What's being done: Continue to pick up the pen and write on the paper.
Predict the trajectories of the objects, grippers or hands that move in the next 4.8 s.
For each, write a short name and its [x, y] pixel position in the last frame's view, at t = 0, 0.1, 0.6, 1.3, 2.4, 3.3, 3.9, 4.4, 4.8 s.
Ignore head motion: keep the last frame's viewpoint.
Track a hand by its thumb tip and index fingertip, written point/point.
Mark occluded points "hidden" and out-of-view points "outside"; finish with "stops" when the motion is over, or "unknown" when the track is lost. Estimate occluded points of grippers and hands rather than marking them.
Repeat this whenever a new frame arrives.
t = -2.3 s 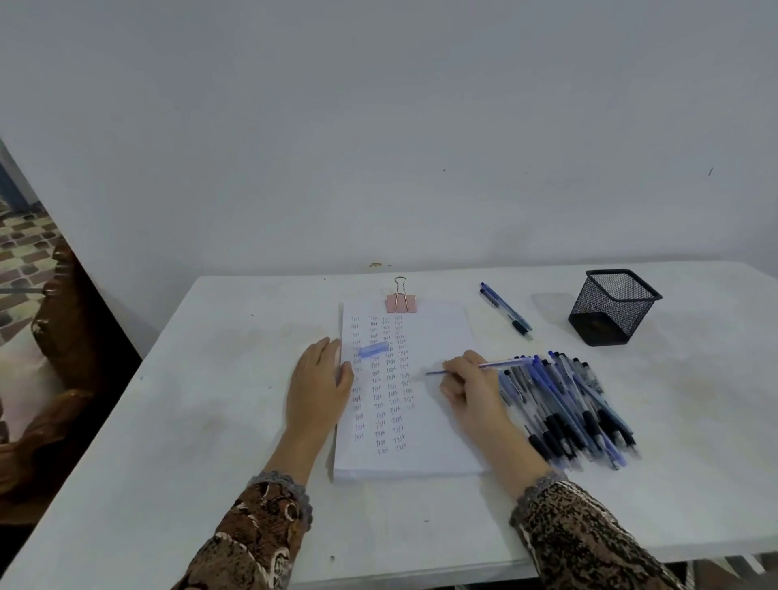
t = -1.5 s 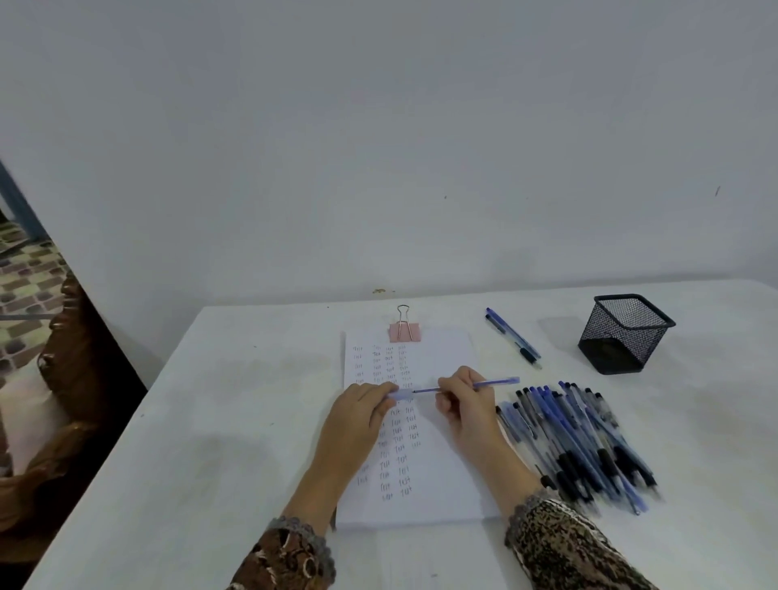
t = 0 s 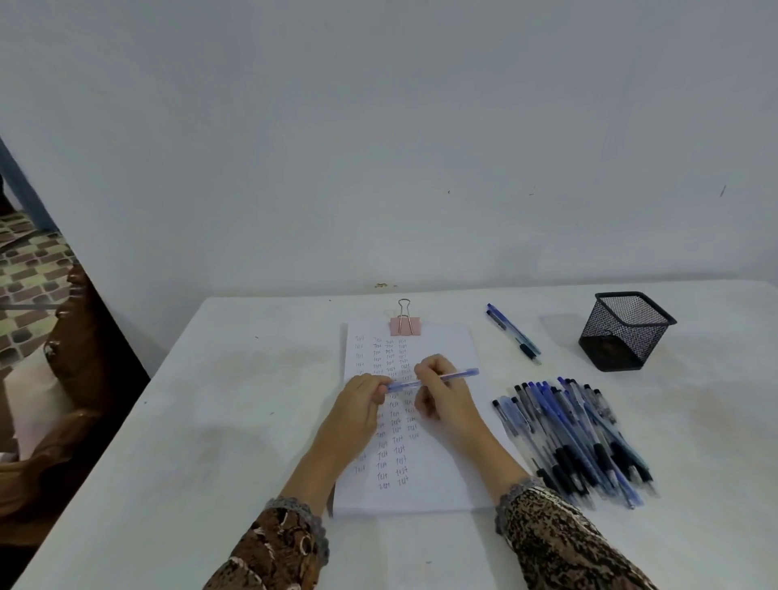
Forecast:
light blue capped pen: [434, 378] [428, 381] [419, 404] [638, 437] hidden [634, 438] stops
clear pen with black grip: [514, 337] [514, 337] [514, 337] [514, 337] [514, 339] [461, 382] [460, 397] [447, 381] [457, 395]
left hand: [375, 386]/[391, 384] [372, 383]/[387, 379] [379, 382]/[389, 373] [355, 388]/[353, 367] [356, 384]/[352, 362] [350, 388]/[350, 364] stops
right hand: [417, 372]/[428, 385] [419, 373]/[433, 378] [412, 402]/[417, 398] [634, 418]/[636, 421] [525, 344]/[524, 332] [485, 347]/[466, 352] [508, 370]/[484, 396] [474, 358]/[435, 370] [425, 393]/[436, 390]

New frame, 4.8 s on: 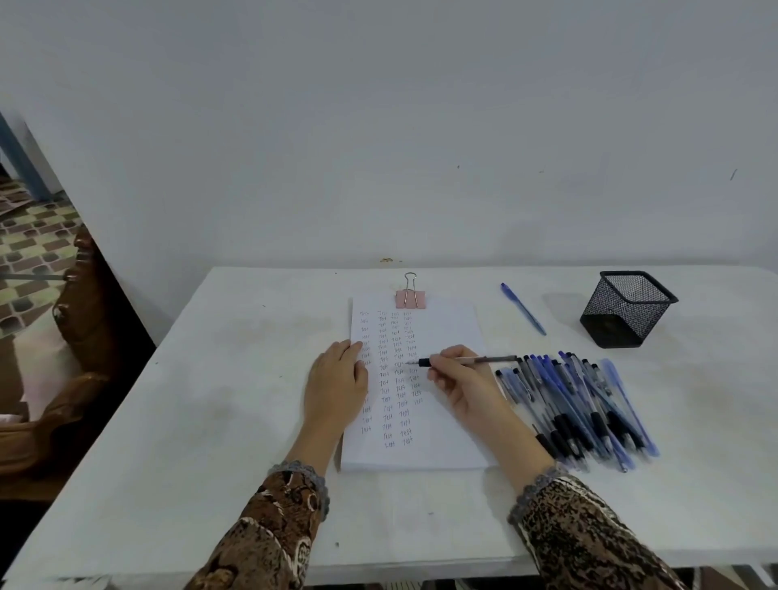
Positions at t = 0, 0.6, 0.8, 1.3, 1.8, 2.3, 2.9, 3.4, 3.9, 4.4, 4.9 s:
clear pen with black grip: [462, 361] [461, 376] [460, 375] [461, 373] [463, 373] [472, 365] [462, 375] [582, 363] [612, 401] hidden hidden
right hand: [431, 360]/[442, 357] [427, 393]/[455, 387] [428, 392]/[454, 386] [429, 392]/[458, 387] [433, 389]/[460, 385] [465, 334]/[463, 355] [465, 349]/[451, 351] [578, 335]/[571, 336] [586, 370]/[586, 370] [547, 305]/[537, 299] [530, 317]/[538, 327]

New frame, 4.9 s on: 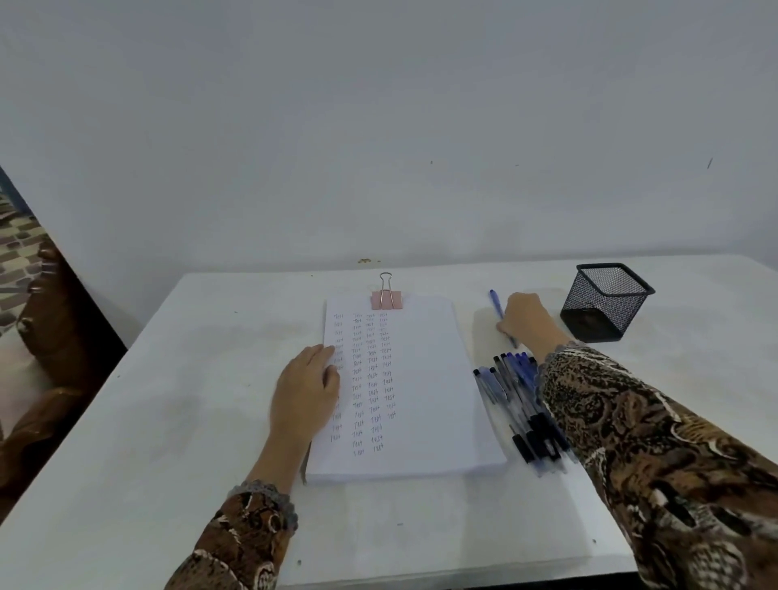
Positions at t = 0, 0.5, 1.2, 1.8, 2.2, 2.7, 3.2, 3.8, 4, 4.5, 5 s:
blue retractable pen: [503, 317] [450, 309] [439, 377] [430, 368] [439, 382] [426, 386] [433, 384] [433, 383] [452, 377] [443, 370] [457, 360]
right hand: [508, 314]/[515, 324] [438, 324]/[441, 309] [486, 352]/[457, 381] [412, 351]/[410, 365] [404, 403]/[433, 398] [397, 406]/[422, 403] [403, 402]/[427, 402] [406, 400]/[426, 401] [410, 385]/[441, 393] [444, 341]/[425, 364] [451, 339]/[441, 360]

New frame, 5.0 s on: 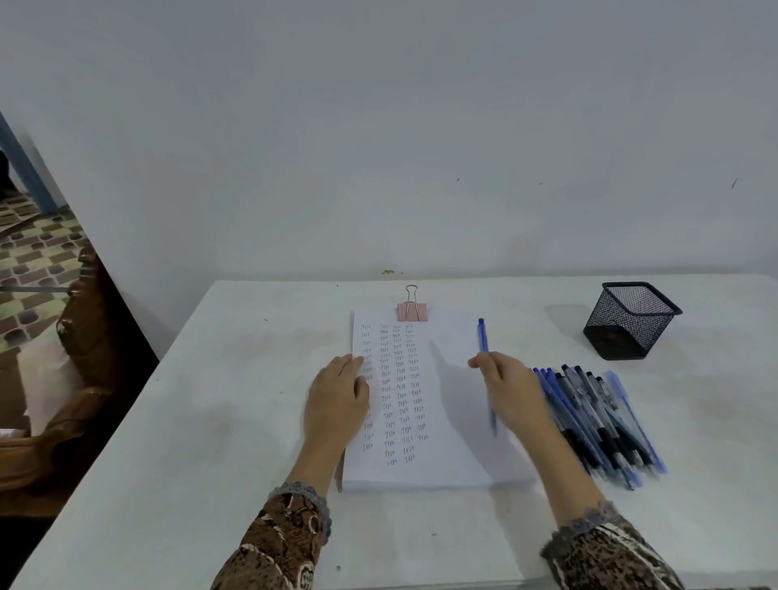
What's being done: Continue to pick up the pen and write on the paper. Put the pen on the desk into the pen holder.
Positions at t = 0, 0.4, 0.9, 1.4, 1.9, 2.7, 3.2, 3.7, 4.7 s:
blue retractable pen: [487, 375] [543, 415] hidden hidden hidden hidden hidden hidden hidden
paper stack with pink binder clip: [424, 397] [424, 397] [424, 397] [424, 397] [424, 397] [390, 390] stops
black mesh pen holder: [631, 321] [631, 321] [631, 321] [631, 321] [631, 321] [631, 321] [631, 321] [635, 319] [511, 316]
left hand: [357, 374]/[356, 351] [358, 374]/[358, 352] [357, 372]/[358, 350] [357, 373]/[358, 350] [358, 372]/[358, 349] [324, 379]/[319, 346] [333, 406]/[324, 422] [402, 387]/[380, 380] [437, 354]/[413, 327]
right hand: [481, 353]/[470, 374] [529, 396]/[537, 391] [506, 433]/[509, 412] [520, 428]/[520, 410] [491, 414]/[479, 397] [441, 400]/[441, 361] [461, 391]/[456, 365] [598, 324]/[673, 316] [484, 325]/[545, 303]

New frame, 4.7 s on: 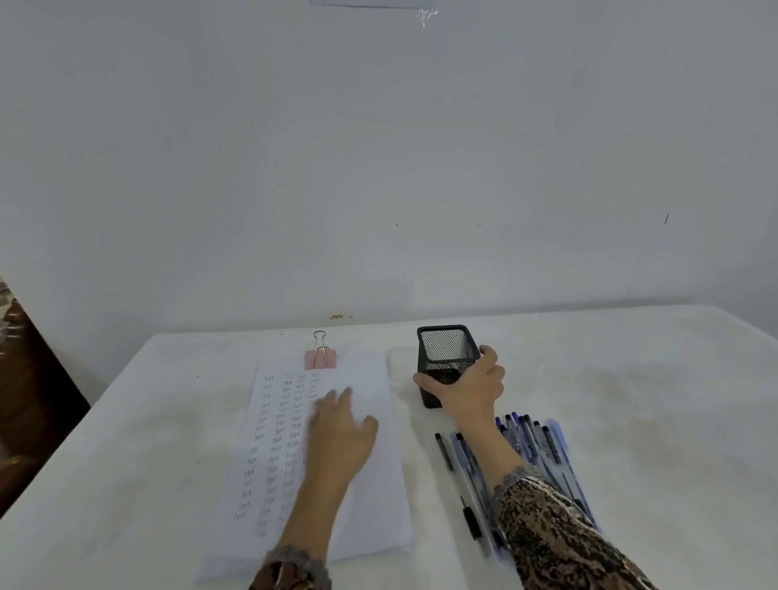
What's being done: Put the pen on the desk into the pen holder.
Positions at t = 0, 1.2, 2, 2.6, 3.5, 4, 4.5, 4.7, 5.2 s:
bunch of blue and black pens: [545, 459] [547, 471] [535, 467] [528, 459] [535, 315] [468, 322] [443, 345] stops
left hand: [366, 411]/[345, 381] [458, 384]/[433, 343] [455, 384]/[431, 344] [454, 385]/[431, 344] [471, 384]/[436, 338] stops
right hand: [417, 377]/[481, 350] [501, 456]/[530, 440] [501, 458]/[519, 435] [502, 443]/[514, 419] [502, 301]/[522, 274] [448, 315]/[471, 290] [434, 336]/[460, 289] [427, 321]/[433, 294] [456, 421]/[499, 422]

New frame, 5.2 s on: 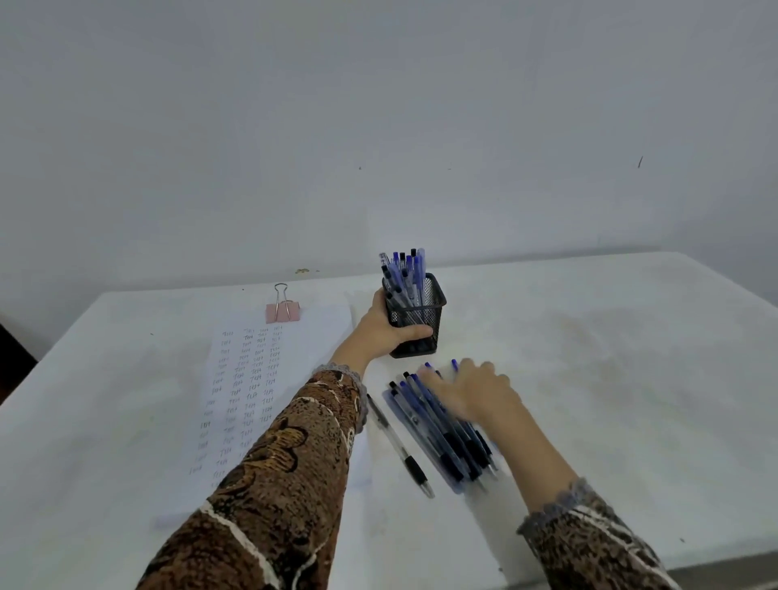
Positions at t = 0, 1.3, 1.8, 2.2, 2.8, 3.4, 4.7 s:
bunch of blue and black pens: [440, 428] [420, 410] [472, 340] [475, 226] [437, 223] [438, 241] [415, 257]
right hand: [418, 366]/[463, 367] [399, 404]/[418, 371] [446, 335]/[451, 313] [446, 223]/[466, 204] [414, 224]/[434, 202] [416, 242]/[440, 220] [392, 263]/[414, 232]

